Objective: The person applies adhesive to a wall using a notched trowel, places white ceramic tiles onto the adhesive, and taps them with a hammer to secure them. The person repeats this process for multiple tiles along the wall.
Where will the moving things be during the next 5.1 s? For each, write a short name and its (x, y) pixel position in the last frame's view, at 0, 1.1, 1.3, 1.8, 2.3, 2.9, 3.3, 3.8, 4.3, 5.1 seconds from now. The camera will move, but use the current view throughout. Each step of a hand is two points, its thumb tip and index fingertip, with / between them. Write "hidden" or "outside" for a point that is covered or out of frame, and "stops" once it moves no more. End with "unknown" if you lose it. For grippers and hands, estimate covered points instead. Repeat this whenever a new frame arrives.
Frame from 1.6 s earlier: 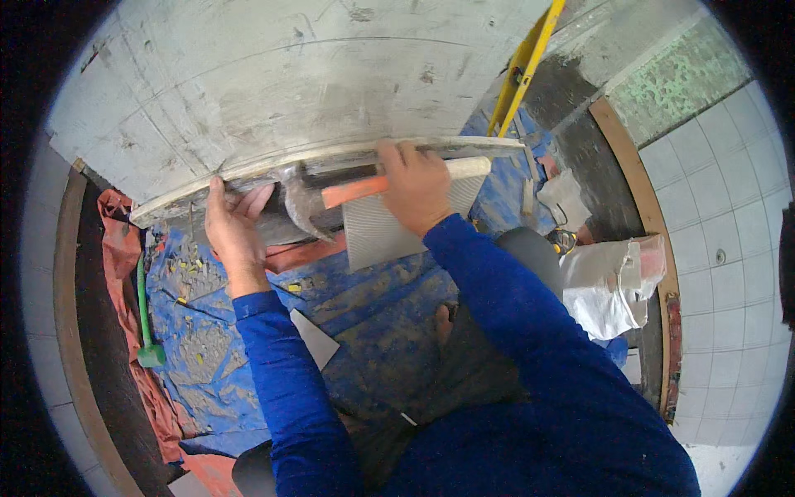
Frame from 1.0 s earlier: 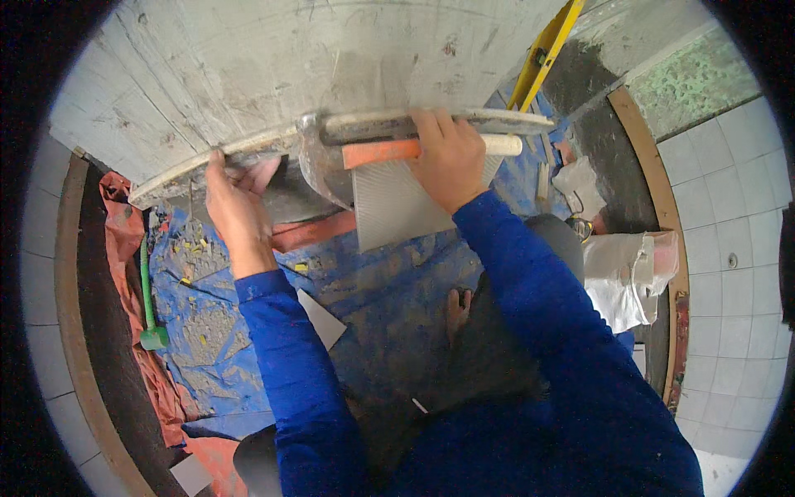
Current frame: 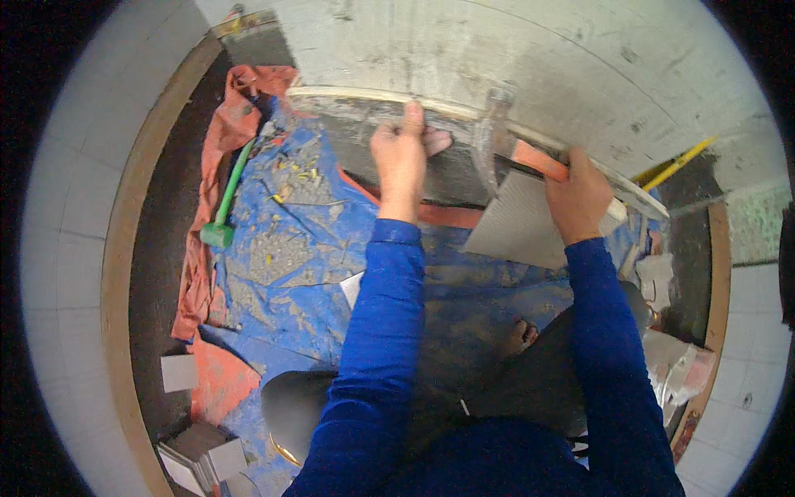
white square ceramic tile: (354, 290) (337, 260) (236, 163) (300, 4) (275, 24) (314, 42) stops
left hand: (410, 100)/(418, 122) (352, 236)/(292, 263) (265, 137)/(175, 188) (375, 38)/(238, 11) (380, 48)/(249, 22) (345, 79)/(348, 104) (345, 82)/(346, 108) (341, 81)/(345, 108) (346, 83)/(348, 111) (344, 82)/(273, 84)
right hand: (551, 164)/(563, 157) (546, 162)/(560, 160) (552, 166)/(561, 164) (546, 165)/(561, 163) (551, 164)/(563, 162) (560, 164)/(571, 147) stops

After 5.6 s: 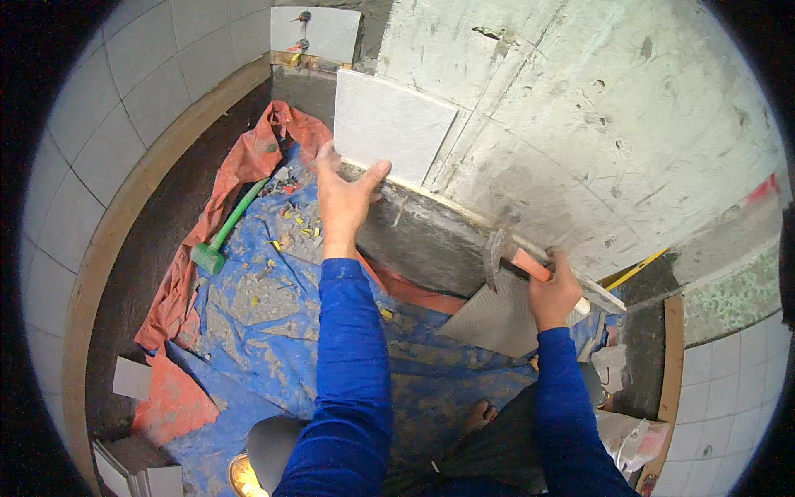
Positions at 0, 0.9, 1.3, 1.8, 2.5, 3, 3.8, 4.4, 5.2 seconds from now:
claw hammer with orange and white handle: (532, 265) (533, 271) (533, 266) (533, 265) (532, 266) (532, 264) (527, 338) (476, 399) (461, 404)
long cement-stained wooden batten: (482, 226) (481, 232) (481, 227) (477, 224) (476, 223) (473, 218) (477, 225) (481, 223) (451, 220)
left hand: (386, 163)/(338, 143) (392, 165)/(341, 145) (391, 161)/(342, 144) (395, 163)/(329, 141) (402, 184)/(330, 155) (389, 186)/(372, 188) (469, 211)/(404, 199) (469, 212)/(403, 199) (457, 208)/(396, 196)
right hand: (538, 269)/(549, 250) (542, 269)/(550, 253) (539, 269)/(550, 250) (544, 267)/(554, 249) (544, 266)/(554, 249) (543, 267)/(555, 250) (529, 339)/(536, 330) (481, 379)/(484, 374) (382, 140)/(382, 133)

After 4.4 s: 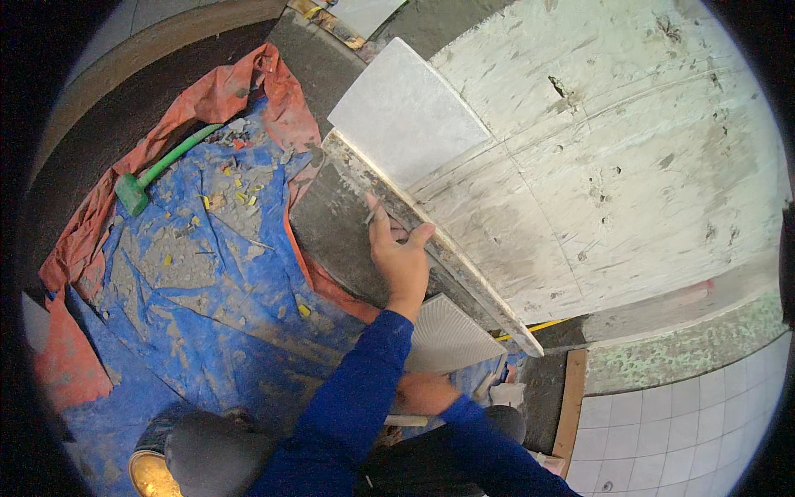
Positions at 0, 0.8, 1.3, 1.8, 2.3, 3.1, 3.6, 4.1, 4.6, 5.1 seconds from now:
white square ceramic tile: (406, 114) (401, 112) (400, 113) (398, 114) (394, 114) (400, 93) (393, 87) (404, 96) (407, 127) (410, 127)
long cement-stained wooden batten: (439, 245) (410, 233) (414, 233) (429, 239) (428, 237) (438, 244) stops
right hand: (396, 396)/(398, 391) (394, 129)/(399, 122) (406, 130)/(408, 87) (420, 107)/(430, 41) (405, 98)/(416, 51) (424, 78)/(446, 52) (419, 70)/(446, 51) (432, 77)/(452, 46) (437, 119)/(447, 83) (442, 133)/(481, 121)

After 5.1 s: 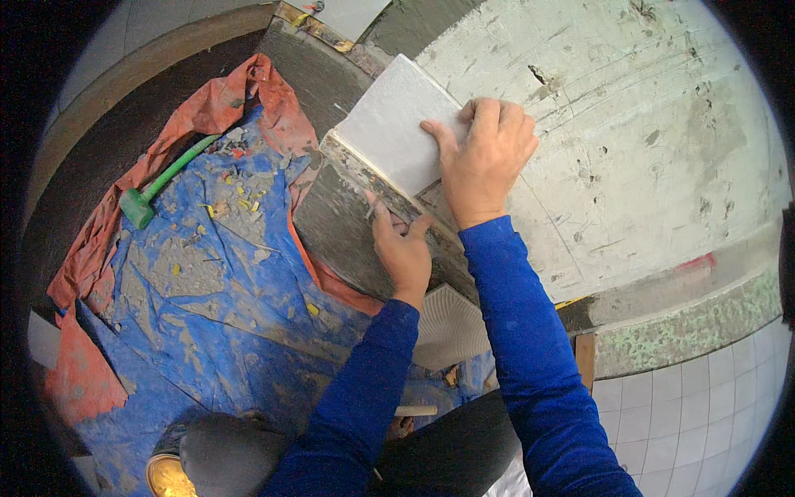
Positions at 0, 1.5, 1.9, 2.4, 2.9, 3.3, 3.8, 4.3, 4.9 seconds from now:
claw hammer with orange and white handle: (402, 410) (402, 410) (402, 410) (413, 409) (486, 352) (385, 315) (371, 306) (383, 309) (507, 279)
white square ceramic tile: (401, 124) (515, 354) (301, 372) (288, 372) stops
long cement-stained wooden batten: (435, 236) (436, 221) (440, 237) (440, 236) (441, 236) (444, 228) (438, 229) (440, 230) (414, 236)
left hand: (428, 222)/(368, 196) (436, 219)/(372, 191) (426, 220)/(365, 198) (426, 219)/(396, 218) (428, 214)/(403, 217) (430, 215)/(410, 216) (434, 214)/(412, 217) (433, 212)/(409, 217) (418, 232)/(403, 240)
right hand: (432, 128)/(469, 114) (590, 331)/(590, 311) (367, 383)/(372, 379) (382, 400)/(380, 392) (501, 368)/(490, 343) (435, 321)/(435, 291) (420, 322)/(426, 290) (422, 319)/(427, 288) (513, 341)/(501, 320)

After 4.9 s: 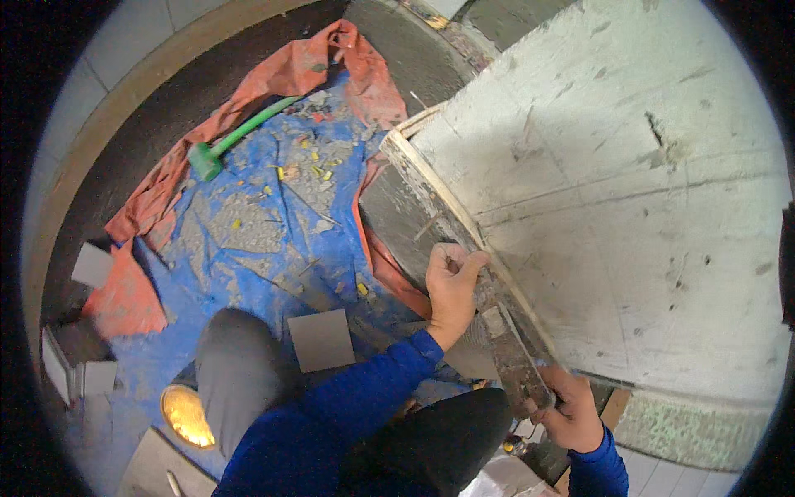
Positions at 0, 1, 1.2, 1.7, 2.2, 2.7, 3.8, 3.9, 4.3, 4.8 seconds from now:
claw hammer with orange and white handle: (522, 379) (593, 195) (502, 163) (466, 158) (461, 147) (389, 170) (410, 202) (391, 219) (378, 180) (205, 405)
long cement-stained wooden batten: (476, 255) (497, 261) (491, 252) (488, 249) (491, 235) (486, 230) (492, 238) (490, 242) (490, 238) (490, 228)
left hand: (481, 252)/(464, 255) (503, 257)/(482, 259) (504, 249)/(481, 249) (502, 238)/(476, 234) (508, 228)/(478, 219) (513, 230)/(478, 219) (512, 228)/(476, 216) (510, 228)/(473, 217) (512, 227)/(478, 222) (512, 218)/(482, 217)
right hand: (521, 411)/(523, 382) (607, 263)/(589, 215) (536, 197)/(494, 150) (521, 160)/(468, 135) (516, 136)/(450, 128) (473, 170)/(400, 140) (474, 160)/(401, 170) (473, 191)/(395, 187) (478, 155)/(400, 143) (296, 422)/(230, 386)

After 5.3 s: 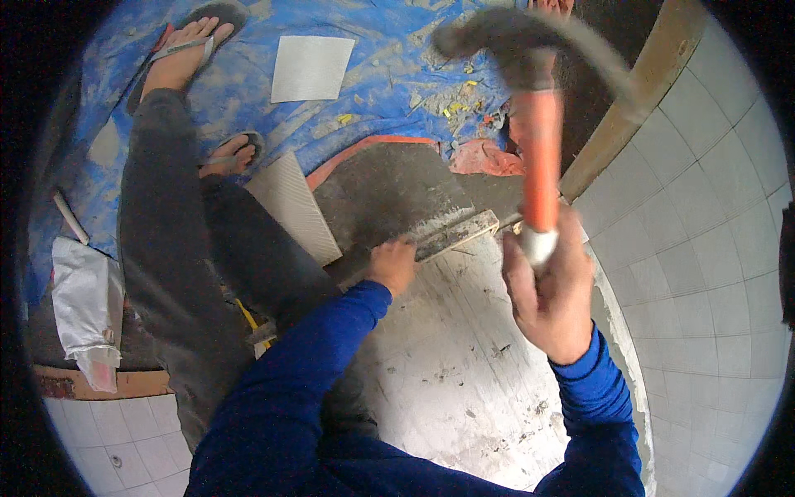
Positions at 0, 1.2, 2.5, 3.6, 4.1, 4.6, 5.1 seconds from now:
claw hammer with orange and white handle: (539, 168) (478, 238) (586, 130) (528, 203) (572, 187) (536, 189) (535, 216)
right hand: (515, 253)/(529, 222) (498, 277)/(502, 251) (531, 221)/(568, 187) (524, 265)/(542, 237) (540, 260)/(561, 224) (540, 259)/(558, 218) (543, 279)/(556, 244)

